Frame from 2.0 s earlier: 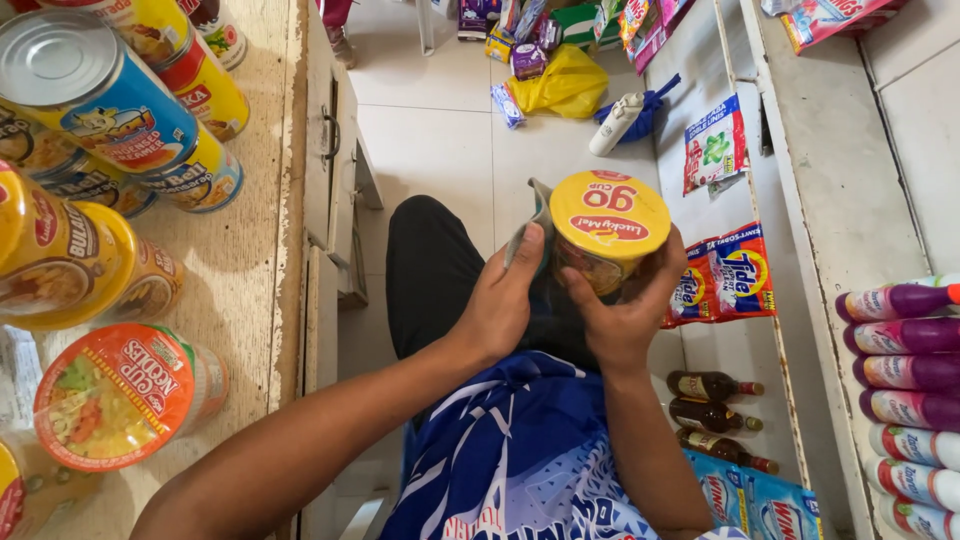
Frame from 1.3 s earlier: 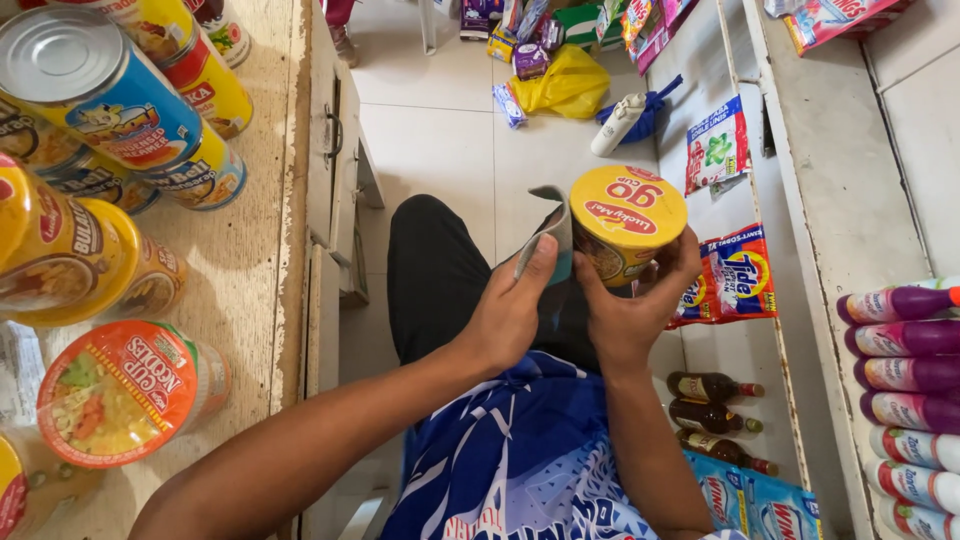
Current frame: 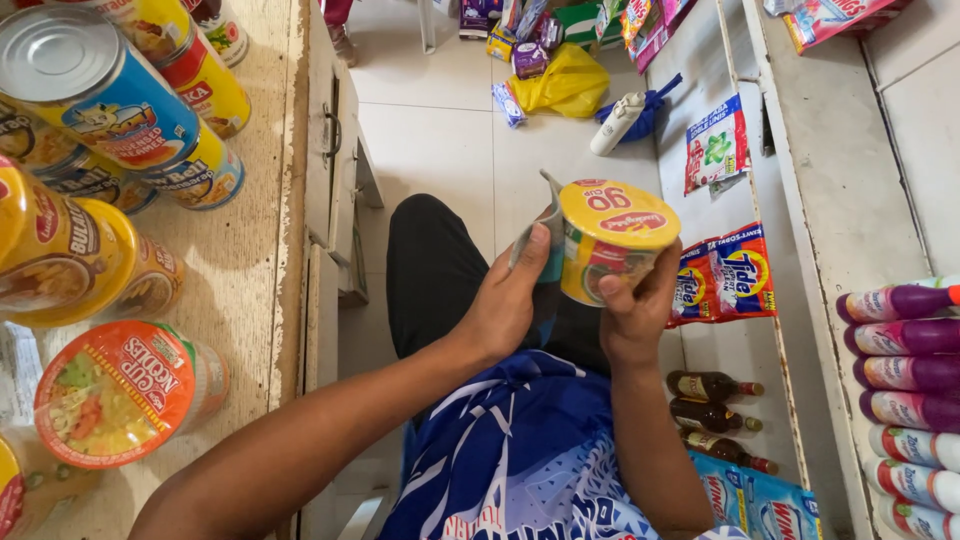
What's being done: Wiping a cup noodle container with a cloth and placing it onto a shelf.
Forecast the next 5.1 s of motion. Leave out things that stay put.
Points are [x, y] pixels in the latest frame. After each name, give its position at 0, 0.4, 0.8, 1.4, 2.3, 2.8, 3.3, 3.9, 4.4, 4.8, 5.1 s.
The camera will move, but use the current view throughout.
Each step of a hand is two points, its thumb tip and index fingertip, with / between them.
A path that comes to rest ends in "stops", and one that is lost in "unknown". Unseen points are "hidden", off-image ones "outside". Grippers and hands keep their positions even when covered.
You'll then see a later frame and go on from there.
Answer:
yellow Lucky Me Go noodle cup: [615, 240] [609, 242] [610, 248] [612, 238] [612, 238] [610, 243] [611, 239] [611, 252] [606, 259] [620, 254] [607, 244]
grey and teal cloth: [550, 234] [541, 225] [544, 222] [543, 225] [541, 220] [541, 220] [545, 220] [546, 221] [546, 219] [548, 221] [538, 212]
left hand: [556, 230]/[592, 209] [552, 228]/[586, 206] [554, 225]/[600, 234] [534, 224]/[560, 217] [550, 228]/[586, 205] [554, 229]/[594, 211] [553, 229]/[572, 203] [551, 233]/[581, 209] [550, 231]/[585, 223] [542, 218]/[587, 229] [543, 223]/[588, 231]
right hand: [598, 281]/[655, 215] [592, 290]/[656, 222] [614, 295]/[644, 225] [587, 279]/[657, 222] [583, 280]/[654, 222] [604, 284]/[666, 224] [575, 283]/[647, 220] [591, 308]/[639, 236] [597, 315]/[630, 240] [611, 307]/[654, 234] [591, 297]/[646, 222]

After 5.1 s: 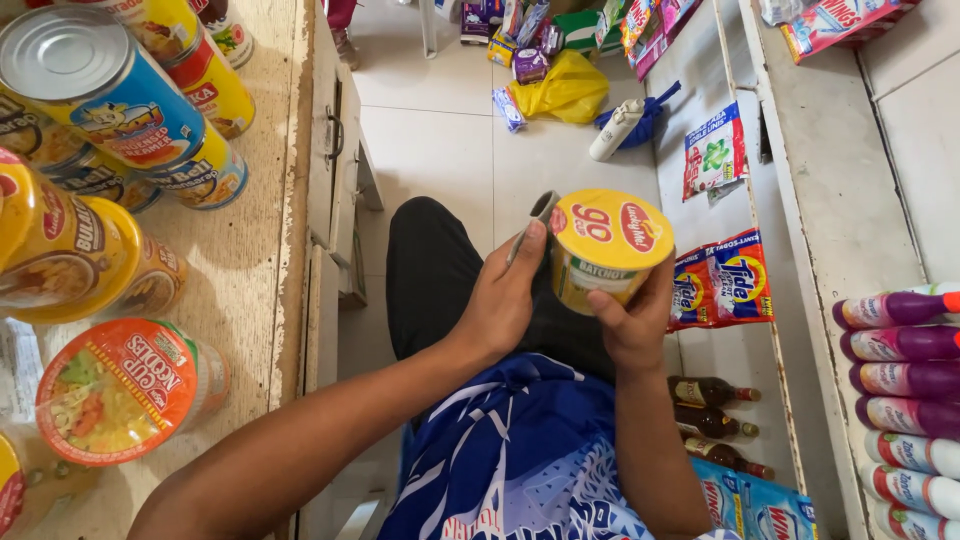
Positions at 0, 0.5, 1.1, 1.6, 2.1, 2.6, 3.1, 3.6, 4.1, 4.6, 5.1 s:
left hand: [545, 226]/[589, 234] [525, 217]/[574, 236] [535, 223]/[583, 238] [537, 225]/[582, 231] [539, 226]/[586, 233] [542, 226]/[585, 239] [546, 221]/[590, 239] [542, 224]/[585, 226] [536, 221]/[586, 231] [547, 228]/[594, 237] [549, 229]/[584, 215]
right hand: [591, 300]/[646, 227] [582, 312]/[628, 239] [599, 292]/[635, 232] [600, 294]/[635, 232] [599, 293]/[635, 230] [601, 292]/[635, 228] [600, 293]/[634, 228] [587, 296]/[645, 219] [597, 298]/[643, 230] [602, 288]/[642, 225] [606, 286]/[637, 227]

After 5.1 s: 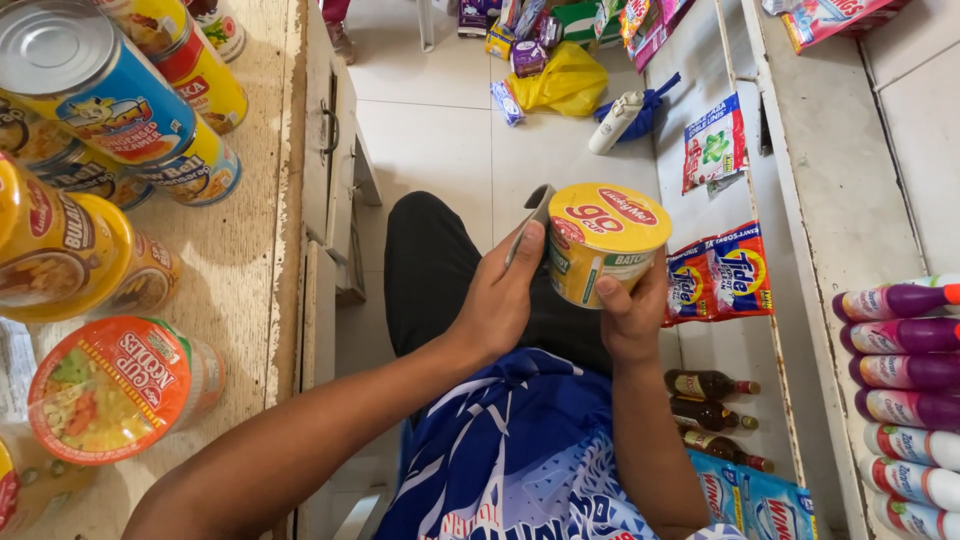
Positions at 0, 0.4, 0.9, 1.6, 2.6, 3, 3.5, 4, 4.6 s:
right hand: [603, 282]/[635, 222] [603, 279]/[631, 221] [600, 278]/[623, 223] [600, 277]/[625, 222] [600, 277]/[628, 218] [600, 284]/[631, 222] [627, 283]/[644, 220] [566, 281]/[644, 216] [576, 290]/[627, 228]

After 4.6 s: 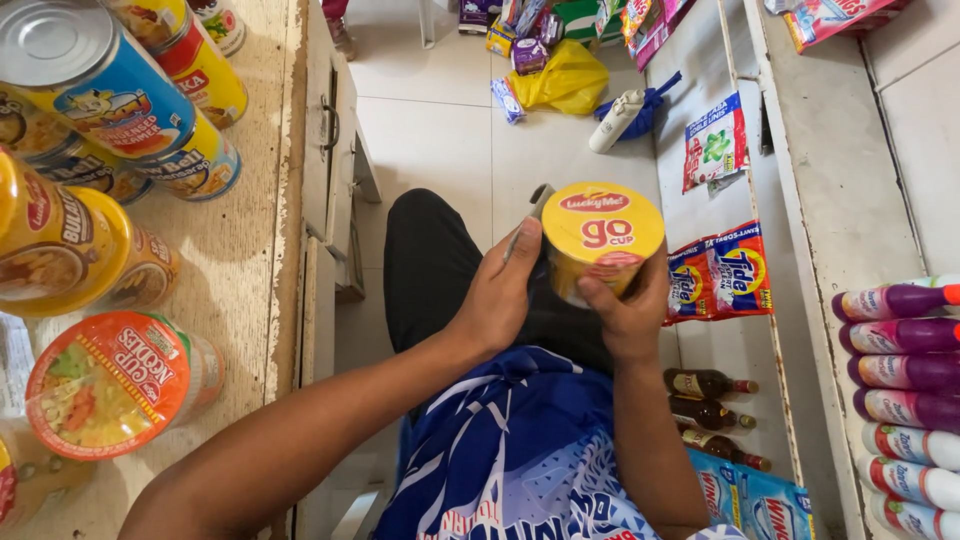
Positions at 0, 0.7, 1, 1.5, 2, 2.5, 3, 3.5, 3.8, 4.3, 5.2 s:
grey and teal cloth: [535, 210] [538, 228] [535, 224] [536, 217] [534, 216] [543, 218] [550, 220] [544, 215] [536, 203] [558, 196] [574, 204]
left hand: [539, 223]/[582, 215] [525, 217]/[578, 213] [526, 217]/[576, 211] [532, 216]/[583, 222] [526, 215]/[576, 217] [539, 222]/[590, 224] [552, 234]/[591, 226] [557, 229]/[574, 205] [547, 232]/[548, 202] [565, 256]/[566, 206] [575, 269]/[585, 211]
right hand: [577, 287]/[628, 226] [610, 288]/[626, 232] [606, 276]/[634, 214] [630, 281]/[622, 227] [614, 277]/[627, 222] [661, 267]/[636, 221] [658, 265]/[643, 220] [639, 276]/[633, 221] [587, 288]/[627, 213] [541, 290]/[602, 209] [550, 285]/[614, 210]

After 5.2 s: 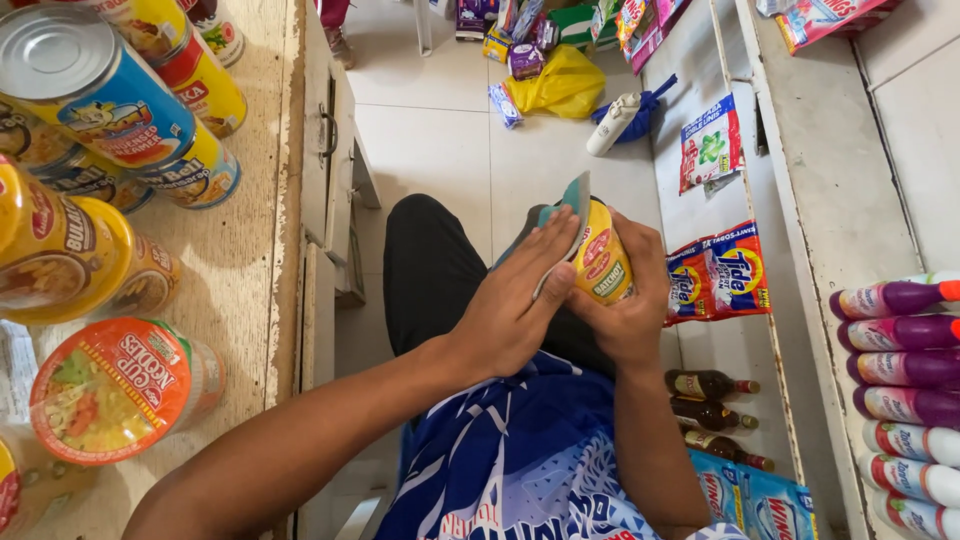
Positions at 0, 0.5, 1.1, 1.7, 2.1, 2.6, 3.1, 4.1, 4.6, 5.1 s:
yellow Lucky Me Go noodle cup: [600, 255] [593, 256] [599, 264] [595, 258] [606, 257] [621, 247] [616, 246] [615, 240] [612, 246] [598, 251]
grey and teal cloth: [570, 206] [574, 207] [583, 208] [564, 219] [544, 230] [549, 227] [545, 226] [543, 233] [542, 233] [538, 222]
left hand: [572, 269]/[581, 213] [566, 260]/[585, 213] [580, 277]/[596, 216] [555, 241]/[571, 198] [532, 232]/[582, 227] [556, 240]/[597, 230] [555, 238]/[600, 235] [557, 246]/[597, 238] [552, 245]/[592, 238] [547, 236]/[590, 226]
right hand: [548, 287]/[611, 211] [541, 274]/[598, 207] [544, 282]/[601, 212] [562, 298]/[619, 217] [647, 287]/[642, 231] [652, 271]/[676, 224] [646, 280]/[661, 222] [589, 279]/[679, 221] [602, 287]/[673, 226] [669, 269]/[632, 219]

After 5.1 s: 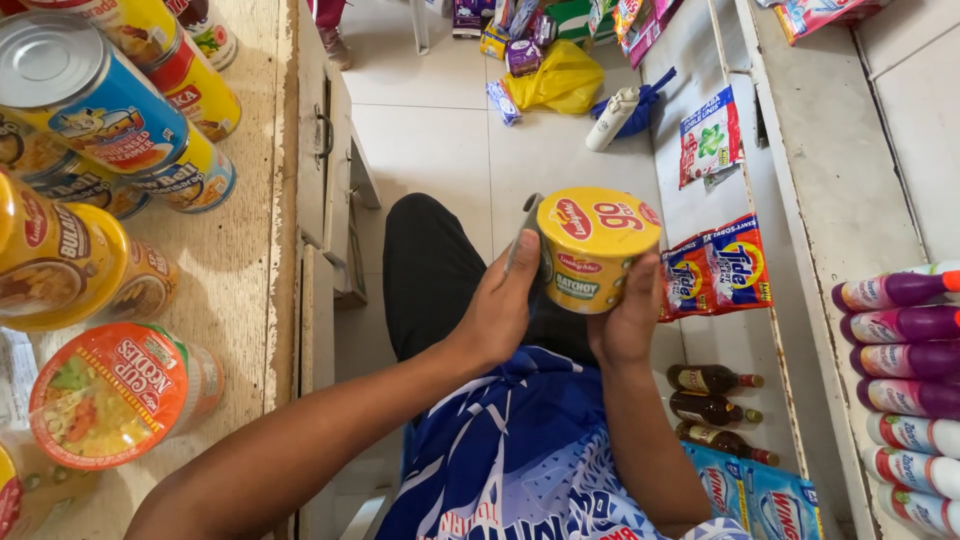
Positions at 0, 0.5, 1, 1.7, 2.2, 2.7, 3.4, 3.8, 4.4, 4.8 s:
yellow Lucky Me Go noodle cup: [594, 247] [590, 241] [594, 249] [612, 240] [604, 241] [606, 238] [612, 232] [598, 236] [608, 235] [607, 237]
left hand: [540, 234]/[585, 223] [536, 232]/[567, 218] [538, 230]/[577, 218] [533, 224]/[586, 218] [533, 224]/[581, 229] [538, 225]/[584, 224] [547, 234]/[596, 235] [529, 225]/[582, 225] [536, 227]/[585, 229] [529, 217]/[580, 227]
right hand: [665, 265]/[628, 215] [577, 265]/[647, 203] [621, 264]/[633, 216] [634, 259]/[654, 208] [613, 268]/[645, 213] [646, 252]/[645, 206] [563, 268]/[674, 202] [552, 273]/[674, 212] [549, 258]/[680, 225] [565, 270]/[679, 217]

